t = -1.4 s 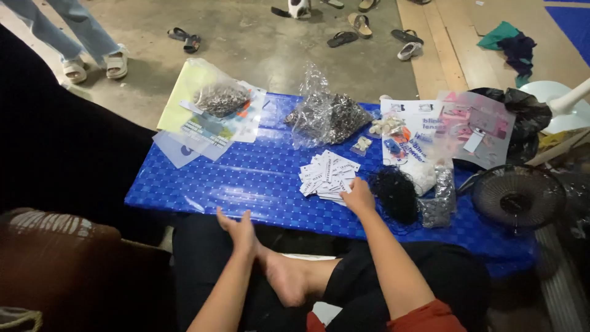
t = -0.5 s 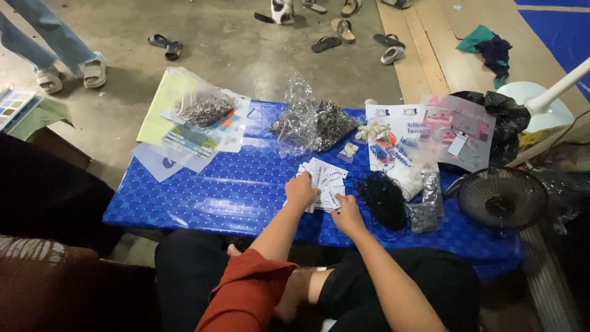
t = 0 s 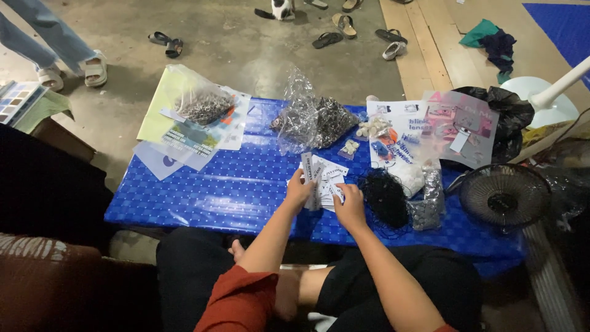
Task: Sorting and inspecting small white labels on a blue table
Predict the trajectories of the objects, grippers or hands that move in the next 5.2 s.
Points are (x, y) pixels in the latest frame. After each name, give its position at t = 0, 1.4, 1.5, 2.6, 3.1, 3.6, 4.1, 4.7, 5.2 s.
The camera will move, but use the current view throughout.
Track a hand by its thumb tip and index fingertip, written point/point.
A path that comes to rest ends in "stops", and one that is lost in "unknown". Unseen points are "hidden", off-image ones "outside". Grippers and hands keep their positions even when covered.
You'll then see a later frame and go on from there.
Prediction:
stack of white labels: (309, 177) (317, 187) (318, 186) (307, 193) (316, 190) (318, 197) (339, 201) stops
left hand: (315, 181)/(311, 174) (322, 184)/(316, 183) (316, 186)/(313, 182) (307, 199)/(309, 187) (316, 191)/(314, 186) (319, 206)/(320, 201) (318, 197)/(310, 179) (299, 196)/(299, 188) (324, 192)/(327, 185)
right hand: (335, 196)/(336, 185) (329, 193)/(331, 189) (332, 193)/(334, 189) (340, 201)/(347, 197) (331, 198)/(334, 192) (329, 199)/(332, 188) (339, 194)/(340, 187) stops

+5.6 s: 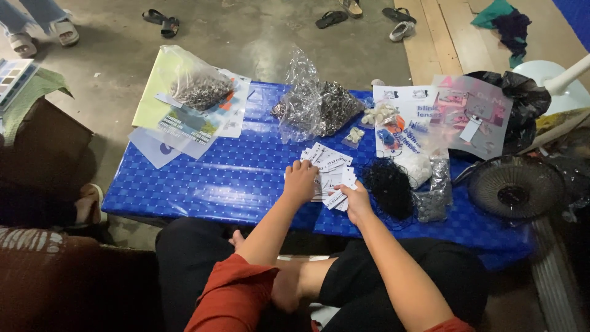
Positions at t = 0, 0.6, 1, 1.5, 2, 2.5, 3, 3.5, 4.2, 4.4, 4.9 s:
stack of white labels: (341, 192) (346, 191) (328, 189) (284, 195) (283, 197) (307, 200) (311, 207) (321, 203) (319, 202) (321, 201) (319, 206)
left hand: (312, 185)/(316, 175) (313, 184)/(312, 177) (325, 188)/(330, 193) (283, 193)/(287, 190) (281, 195)/(286, 190) (309, 200)/(311, 198) (302, 219)/(292, 186) (315, 221)/(310, 195) (325, 218)/(318, 190) (322, 210)/(320, 191) (315, 215)/(319, 201)
right hand: (338, 185)/(341, 178) (341, 189)/(347, 178) (328, 195)/(328, 183) (334, 201)/(332, 182) (329, 218)/(330, 199) (314, 220)/(313, 195) (324, 223)/(318, 205) (326, 226)/(328, 193) (321, 217)/(323, 192) (325, 215)/(322, 193) (328, 213)/(316, 194)

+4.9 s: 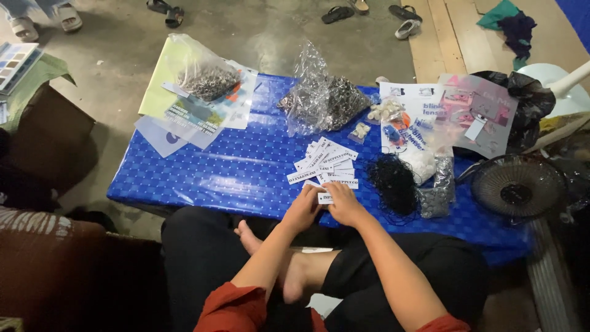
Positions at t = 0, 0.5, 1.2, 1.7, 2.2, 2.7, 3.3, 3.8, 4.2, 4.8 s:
stack of white labels: (324, 197) (328, 195) (319, 193) (320, 194) (315, 196) (311, 189) (301, 193) (304, 185) (310, 178) (316, 177)
left hand: (320, 207)/(324, 192) (317, 204)/(321, 189) (314, 203)/(319, 190) (313, 208)/(319, 186) (310, 206)/(315, 193) (309, 192)/(305, 180) (299, 191)/(299, 181) (302, 183)/(302, 174) (310, 167)/(309, 163) (324, 179)/(312, 168)
right hand: (332, 205)/(321, 186) (347, 176)/(341, 167) (325, 201)/(326, 191) (330, 209)/(323, 189) (319, 205)/(320, 196) (308, 198)/(310, 191) (332, 188)/(334, 183) (367, 171)/(365, 159) (365, 171)/(359, 150) (336, 172)/(334, 160)

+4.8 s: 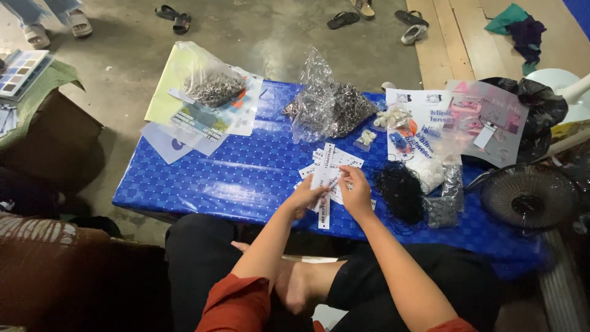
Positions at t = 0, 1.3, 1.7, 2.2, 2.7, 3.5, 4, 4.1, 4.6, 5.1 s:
stack of white labels: (321, 184) (294, 182) (309, 182) (321, 203) (322, 200) (315, 197) (318, 197) (314, 197) stops
left hand: (328, 186)/(317, 175) (298, 178)/(292, 173) (310, 196)/(310, 173) (309, 203)/(324, 189) (312, 209)/(322, 192) (311, 213)/(305, 200) (334, 210)/(323, 200) (334, 202)/(319, 197) (316, 189)/(312, 191) (322, 186)/(313, 187)
right hand: (341, 180)/(339, 168) (318, 197)/(316, 191) (326, 204)/(321, 206) (346, 197)/(344, 197) (346, 194)/(347, 186) (337, 219)/(339, 209) (333, 192)/(335, 191) (338, 192)/(343, 186) (346, 187)/(345, 176) (356, 199)/(360, 195)

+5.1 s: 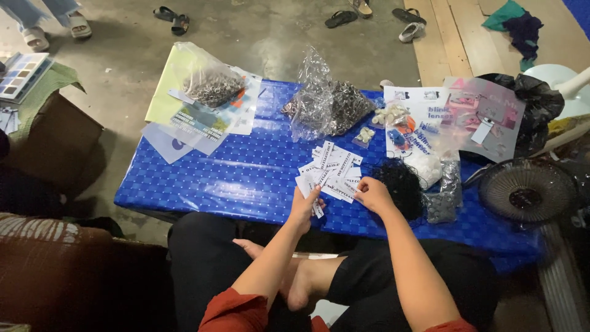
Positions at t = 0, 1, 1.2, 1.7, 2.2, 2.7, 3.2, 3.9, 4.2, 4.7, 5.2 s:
stack of white labels: (310, 194) (316, 194) (320, 196) (319, 190) (318, 200) (320, 200) (327, 204) stops
left hand: (320, 183)/(311, 185) (325, 184)/(313, 179) (326, 183)/(316, 180) (326, 193)/(309, 177) (312, 212)/(315, 184) (314, 213)/(317, 188) (317, 210)/(322, 198) (317, 211)/(318, 200) (318, 212)/(321, 197) (320, 211)/(323, 201) (322, 213)/(321, 203)
right hand: (355, 196)/(358, 191) (334, 190)/(335, 188) (329, 198)/(331, 194) (322, 197)/(321, 194) (320, 214)/(319, 194) (328, 213)/(321, 193) (356, 189)/(340, 175) (346, 195)/(342, 195) (351, 183)/(346, 178) (355, 183)/(360, 178) (365, 166)/(361, 166)

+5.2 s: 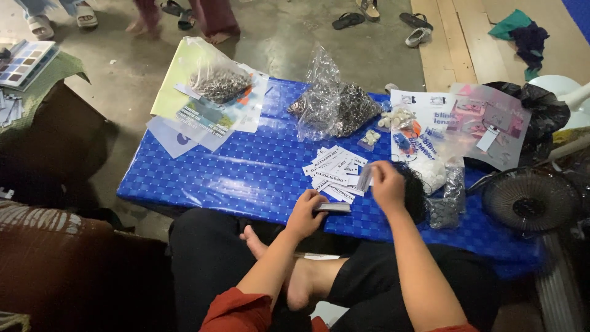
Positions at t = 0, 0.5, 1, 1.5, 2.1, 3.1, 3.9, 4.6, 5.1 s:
left hand: (326, 213)/(326, 204) (325, 214)/(325, 198) (326, 216)/(327, 203) (324, 215)/(326, 203) (324, 214)/(325, 202) (325, 215)/(327, 203) (325, 215)/(327, 202) (324, 214)/(324, 203) (326, 215)/(320, 188)
right hand: (372, 168)/(368, 168) (333, 189)/(328, 183) (344, 190)/(346, 185) (341, 188)/(338, 178) (348, 177)/(337, 165) (365, 190)/(363, 175) (356, 187)/(345, 180) (352, 193)/(333, 183) (329, 198)/(326, 193)

